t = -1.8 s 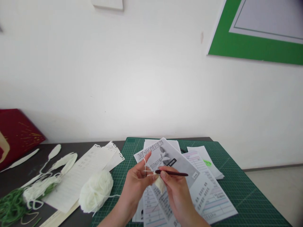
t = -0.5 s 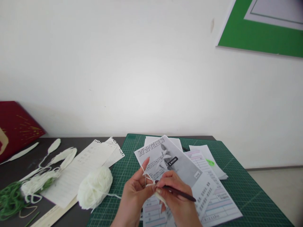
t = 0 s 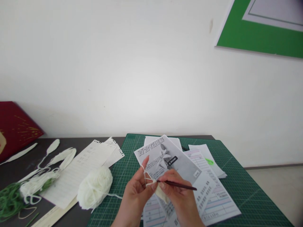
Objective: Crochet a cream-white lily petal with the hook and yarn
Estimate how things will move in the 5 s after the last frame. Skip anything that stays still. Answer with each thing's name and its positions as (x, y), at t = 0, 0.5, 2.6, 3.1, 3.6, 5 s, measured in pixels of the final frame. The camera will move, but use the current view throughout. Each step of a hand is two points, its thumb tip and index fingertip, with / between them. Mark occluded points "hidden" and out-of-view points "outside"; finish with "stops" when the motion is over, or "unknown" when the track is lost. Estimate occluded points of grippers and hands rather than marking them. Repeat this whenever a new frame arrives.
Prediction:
dark red crochet hook: (175, 184) (181, 193) (155, 163) (155, 165) (161, 171) (175, 170)
cream-white crocheted petal: (161, 194) (163, 199) (142, 177) (145, 180) (148, 186) (158, 185)
left hand: (158, 179)/(148, 156) (160, 185)/(151, 157) (139, 163)/(130, 145) (141, 165)/(133, 147) (144, 170)/(134, 148) (156, 178)/(147, 155)
right hand: (161, 184)/(159, 183) (168, 189)/(163, 187) unknown

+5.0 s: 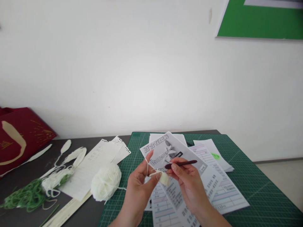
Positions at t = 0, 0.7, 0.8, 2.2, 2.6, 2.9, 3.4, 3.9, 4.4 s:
dark red crochet hook: (180, 164) (179, 185) (173, 195) (186, 166) (192, 169) (198, 189) (188, 193) (182, 200) (166, 186)
cream-white crocheted petal: (164, 178) (163, 179) (157, 175) (168, 197) (168, 197) (167, 192) (161, 175) (160, 173) (159, 171)
left hand: (162, 171)/(152, 151) (160, 169)/(147, 149) (160, 170)/(151, 151) (168, 187)/(165, 158) (168, 187)/(162, 158) (166, 182)/(157, 155) (160, 170)/(148, 151) (157, 168)/(147, 151) (158, 172)/(152, 159)
right hand: (172, 165)/(172, 161) (170, 181)/(165, 174) (171, 192)/(161, 181) (184, 165)/(181, 169) (186, 172)/(182, 175) (185, 189)/(177, 188) (178, 187)/(171, 180) (176, 194)/(166, 186) (173, 203)/(162, 194)

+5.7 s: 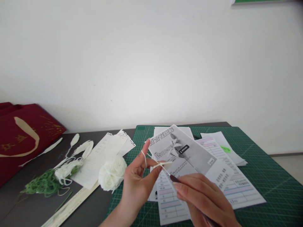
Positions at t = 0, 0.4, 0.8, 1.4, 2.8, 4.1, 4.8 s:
dark red crochet hook: (182, 188) (210, 178) (215, 184) (211, 183) (212, 186) (206, 182) (198, 169)
cream-white crocheted petal: (165, 165) (172, 181) (174, 204) (174, 218) (171, 203) (171, 172) (172, 195)
left hand: (163, 165)/(160, 153) (169, 176)/(159, 144) (174, 199)/(173, 156) (172, 214)/(177, 165) (171, 199)/(172, 158) (166, 170)/(159, 144) (173, 190)/(176, 160)
right hand: (186, 192)/(175, 187) (196, 178)/(192, 175) (203, 189)/(197, 188) (205, 191)/(200, 189) (197, 188)/(193, 190) (192, 178)/(188, 180) (189, 163)/(190, 180)

